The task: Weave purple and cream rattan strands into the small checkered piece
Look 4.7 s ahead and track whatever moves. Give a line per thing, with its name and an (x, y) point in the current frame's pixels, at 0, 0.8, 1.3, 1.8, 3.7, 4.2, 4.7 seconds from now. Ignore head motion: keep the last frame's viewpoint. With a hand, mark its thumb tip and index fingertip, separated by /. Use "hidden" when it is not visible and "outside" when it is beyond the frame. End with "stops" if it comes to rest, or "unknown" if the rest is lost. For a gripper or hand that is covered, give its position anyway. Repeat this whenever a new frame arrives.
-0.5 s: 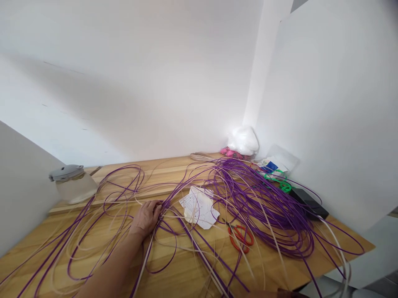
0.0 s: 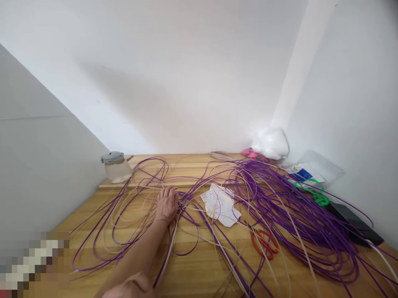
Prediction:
checkered woven piece with long purple and cream strands: (178, 208) (169, 226) (167, 228) (158, 226) (162, 233) (160, 233) (161, 230)
left hand: (177, 194)/(178, 188) (165, 207)/(168, 208) (180, 216)/(178, 204) (147, 190)/(157, 194) (163, 196)/(166, 202) (156, 198)/(159, 197) (157, 199)/(155, 183)

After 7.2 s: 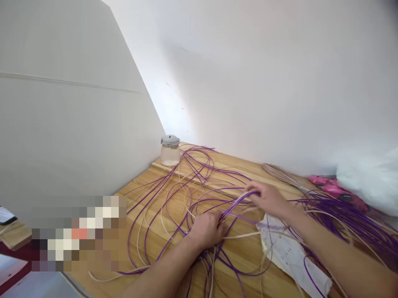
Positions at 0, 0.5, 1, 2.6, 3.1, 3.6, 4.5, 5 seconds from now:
checkered woven piece with long purple and cream strands: (207, 250) (207, 248) (203, 246) (190, 237) (190, 237) (190, 237) (190, 237) hidden
coil of purple rattan strands: (351, 222) (351, 222) (351, 222) (351, 222) (351, 222) (351, 222) (351, 222) outside
white paper sheet: (291, 254) (291, 254) (291, 254) (291, 254) (291, 254) (291, 254) (291, 254) (265, 215)

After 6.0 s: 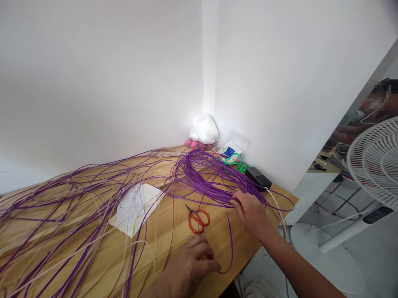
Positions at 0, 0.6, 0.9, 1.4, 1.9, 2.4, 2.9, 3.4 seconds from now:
coil of purple rattan strands: (218, 179) (220, 181) (221, 181) (220, 184) (226, 178) (230, 179) (229, 178) (226, 179)
single purple rattan strand: (231, 240) (174, 239) stops
left hand: (212, 266)/(224, 269) (175, 203)/(184, 198) (171, 201)/(174, 188) (163, 193)/(170, 186) (221, 183)/(217, 185) (206, 155)/(208, 155) (184, 196)/(190, 188) (185, 208)/(186, 207)
right hand: (232, 201)/(233, 204) (229, 210)/(230, 213) (228, 211)/(230, 215) (229, 208)/(231, 211) (230, 201)/(232, 197) (233, 202)/(237, 205) (234, 202)/(235, 202) (232, 198)/(235, 196)

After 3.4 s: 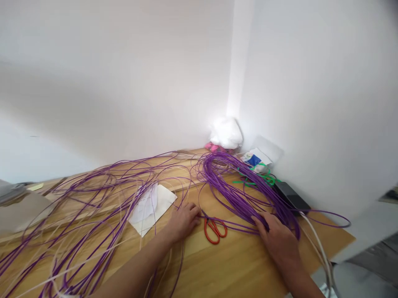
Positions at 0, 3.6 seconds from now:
coil of purple rattan strands: (249, 195) (236, 213)
single purple rattan strand: (182, 257) outside
left hand: (199, 219)/(200, 217) (198, 259)/(199, 248)
right hand: (255, 218)/(258, 216) outside

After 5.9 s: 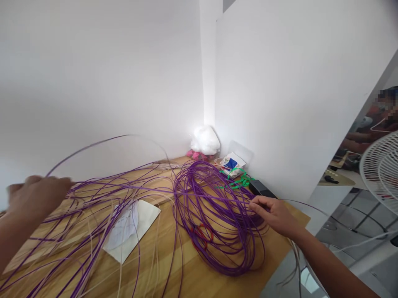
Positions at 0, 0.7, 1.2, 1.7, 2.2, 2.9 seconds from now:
coil of purple rattan strands: (216, 215) (216, 215) (216, 215) (224, 195) (220, 197) (227, 196)
single purple rattan strand: (118, 137) (155, 240) (183, 259) (182, 248) (181, 247) (179, 238)
right hand: (249, 203)/(251, 212) (236, 258)/(237, 267) outside/(196, 292) (240, 207)/(236, 203) (232, 228)/(232, 224) (236, 214)/(235, 211)

